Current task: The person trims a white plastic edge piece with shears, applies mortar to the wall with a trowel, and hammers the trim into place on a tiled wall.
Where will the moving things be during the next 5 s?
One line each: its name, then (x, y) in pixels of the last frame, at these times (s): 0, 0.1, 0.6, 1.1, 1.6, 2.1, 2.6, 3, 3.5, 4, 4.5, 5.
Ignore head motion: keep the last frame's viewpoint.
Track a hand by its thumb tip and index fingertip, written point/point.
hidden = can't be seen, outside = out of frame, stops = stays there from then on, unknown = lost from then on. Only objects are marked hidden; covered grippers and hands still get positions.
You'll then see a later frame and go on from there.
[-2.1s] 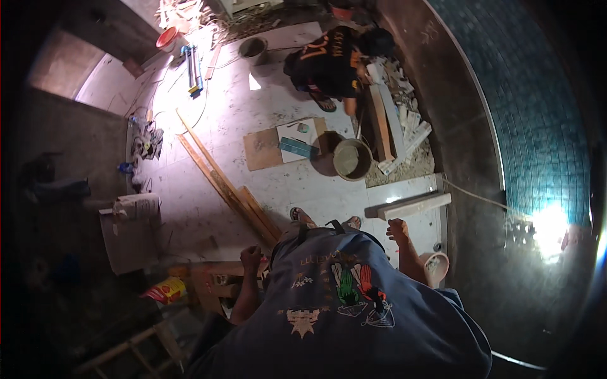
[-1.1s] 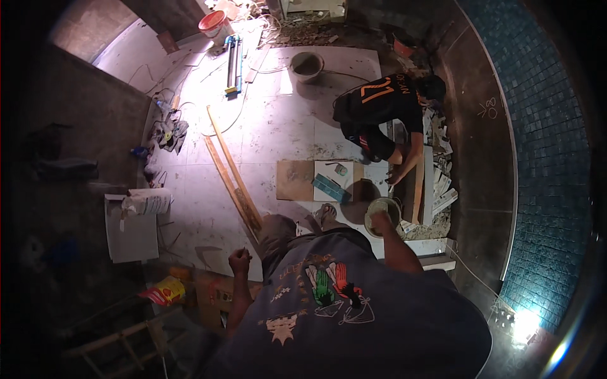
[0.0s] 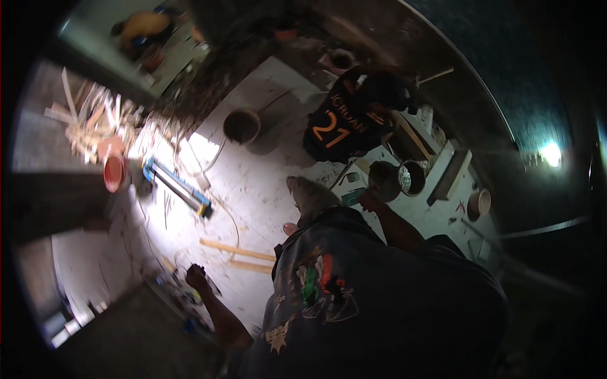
wooden-handled hammer: hidden hidden hidden hidden hidden (473, 203) (489, 203) (495, 175) (502, 153) (503, 144) stops
left hand: (196, 266)/(196, 264) (192, 257)/(191, 255) (217, 217)/(217, 219) (243, 261)/(244, 266) (334, 273)/(333, 277) (375, 228)/(372, 228) (486, 150)/(484, 149) (507, 128)/(506, 127) stops
right hand: (356, 200)/(359, 205) (354, 196)/(356, 202) (392, 176)/(393, 173) (431, 150)/(436, 141) (438, 151)/(436, 153) (471, 217)/(469, 223) (488, 213)/(487, 216) (490, 179)/(490, 179) (499, 157)/(496, 158) (502, 146)/(497, 147) stops

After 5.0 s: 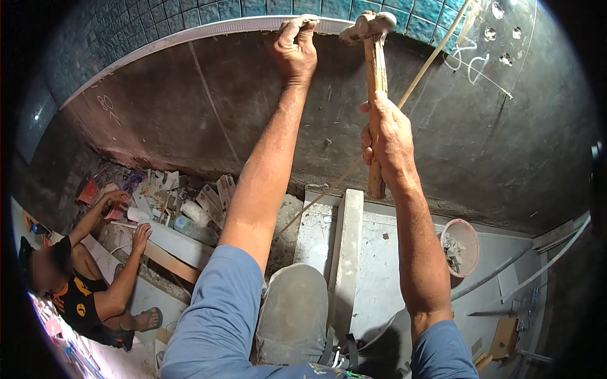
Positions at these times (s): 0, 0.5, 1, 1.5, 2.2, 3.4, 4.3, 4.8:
wooden-handled hammer: (377, 85) (379, 94) (388, 87) (387, 83) (333, 76) (353, 88) (325, 71) (316, 77)
left hand: (314, 21)/(310, 17) (318, 22)/(308, 19) (303, 22)/(309, 19) (315, 20)/(312, 18) (314, 31)/(312, 24) (323, 28)/(324, 22) (304, 31)/(298, 26) (305, 26)/(303, 25)
right hand: (380, 94)/(365, 115) (379, 111)/(376, 130) (384, 101)/(384, 119) (384, 96)/(383, 119) (341, 109)/(365, 113) (355, 121)/(359, 127) (336, 103)/(359, 106) (331, 112)/(361, 107)

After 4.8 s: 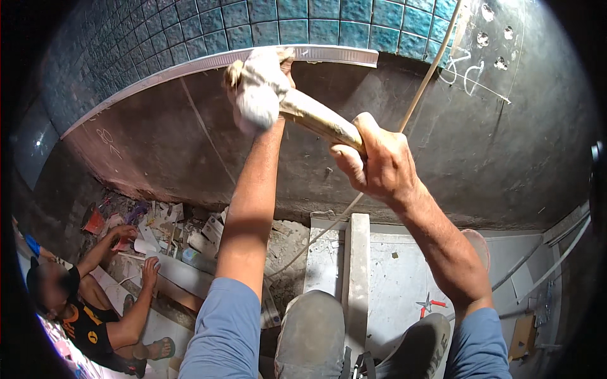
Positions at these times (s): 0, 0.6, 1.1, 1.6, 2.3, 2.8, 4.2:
wooden-handled hammer: (311, 114) (326, 106) (333, 105) (328, 85) (327, 83) (318, 88) (310, 90)
left hand: (295, 55)/(293, 54) (289, 61)/(285, 54) (303, 63)/(301, 52) (291, 60)/(285, 49) (287, 57)/(281, 51) (280, 59)/(276, 54) (279, 59)/(281, 53)
right hand: (329, 150)/(360, 140) (343, 139)/(373, 135) (350, 137)/(378, 139) (352, 114)/(383, 114) (350, 113)/(387, 112) (339, 121)/(373, 120) (332, 123)/(367, 125)

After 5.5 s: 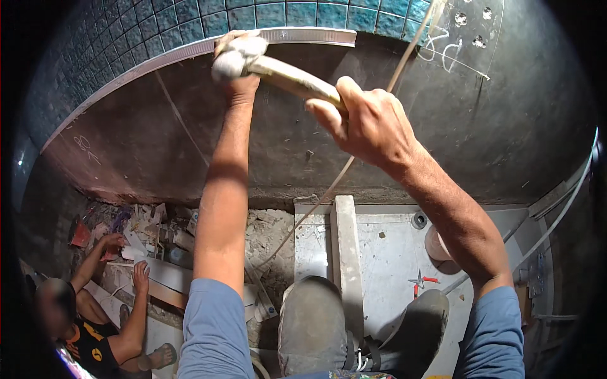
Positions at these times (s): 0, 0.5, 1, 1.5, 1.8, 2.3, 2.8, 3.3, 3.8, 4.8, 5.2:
wooden-handled hammer: (287, 78) (292, 60) (304, 61) (348, 139) (461, 243) (412, 289) (407, 284) (411, 295) stops
long pale concrete block: (347, 264) (347, 264) (347, 264) (347, 264) (347, 264) (347, 264) (347, 264) (345, 270) (368, 281) (461, 329) (459, 357)
left hand: (257, 42)/(252, 33) (251, 41)/(248, 35) (253, 42)/(247, 35) (262, 42)/(253, 34) (321, 109)/(321, 101) (342, 211)/(331, 187) (337, 265)/(340, 253) (346, 278)/(333, 269) (350, 271)/(355, 271) (338, 273)/(337, 269) (331, 267)/(330, 264)
right hand: (315, 105)/(347, 106) (311, 88)/(345, 91) (320, 86)/(352, 90) (363, 173)/(393, 168) (459, 261)/(463, 264) (412, 300)/(419, 301) (407, 296)/(414, 295) (353, 259)/(366, 243) (359, 261)/(373, 230) (468, 324)/(492, 298) (466, 352)/(484, 341)

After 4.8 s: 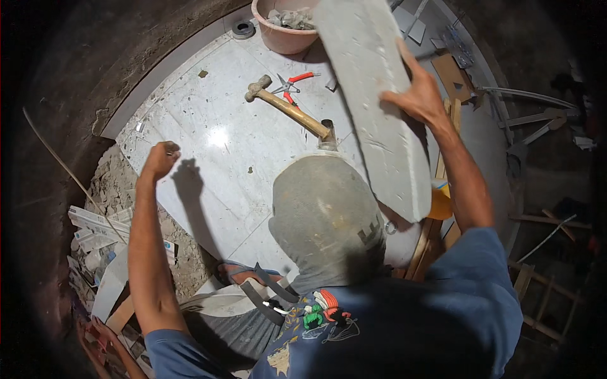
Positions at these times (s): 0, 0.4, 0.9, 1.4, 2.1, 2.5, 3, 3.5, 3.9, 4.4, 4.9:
long pale concrete block: (376, 104) (415, 151) (398, 115) (390, 112) (397, 107) (396, 102) (395, 110) (401, 86) (407, 101) stops
left hand: (178, 153)/(177, 149) (170, 153)/(168, 151) (224, 141)/(208, 129) (171, 99)/(156, 97) (139, 152)/(125, 166) (163, 178)/(149, 189) (203, 188)/(181, 183) (153, 245)/(151, 236) outside (227, 372)/(225, 369) outside/(188, 378)
right hand: (387, 95)/(400, 43) (422, 140)/(438, 117) (408, 139)/(424, 110) (408, 139)/(421, 109) (412, 142)/(427, 114) (410, 139)/(424, 113) (410, 140)/(425, 112) (405, 105)/(419, 82) (187, 98)/(174, 93) (187, 212)/(175, 215) (187, 214)/(176, 209)

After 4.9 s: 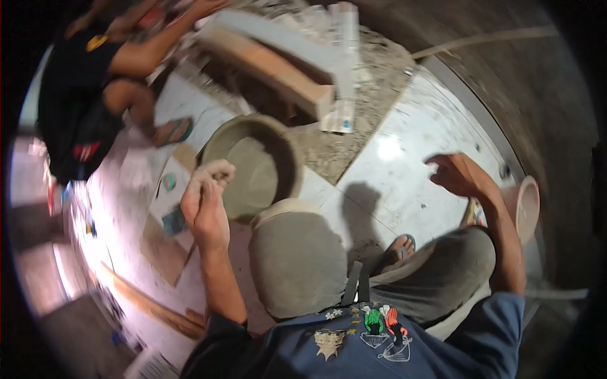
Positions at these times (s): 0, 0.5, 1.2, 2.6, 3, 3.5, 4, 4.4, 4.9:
left hand: (207, 181)/(221, 163) (326, 225)/(315, 219) (338, 200)/(334, 197) (221, 224)/(218, 218) (125, 140)/(117, 139) (369, 222)/(383, 184) (203, 157)/(197, 161) (209, 155)/(211, 158) (203, 168)/(206, 174)
right hand: (434, 177)/(429, 163) (432, 163)/(427, 143) (463, 235)/(470, 234) (450, 135)/(441, 118) (417, 150)/(409, 135) (416, 154)/(410, 141) (408, 160)/(401, 147) (416, 162)/(410, 151) (410, 162)/(406, 151)

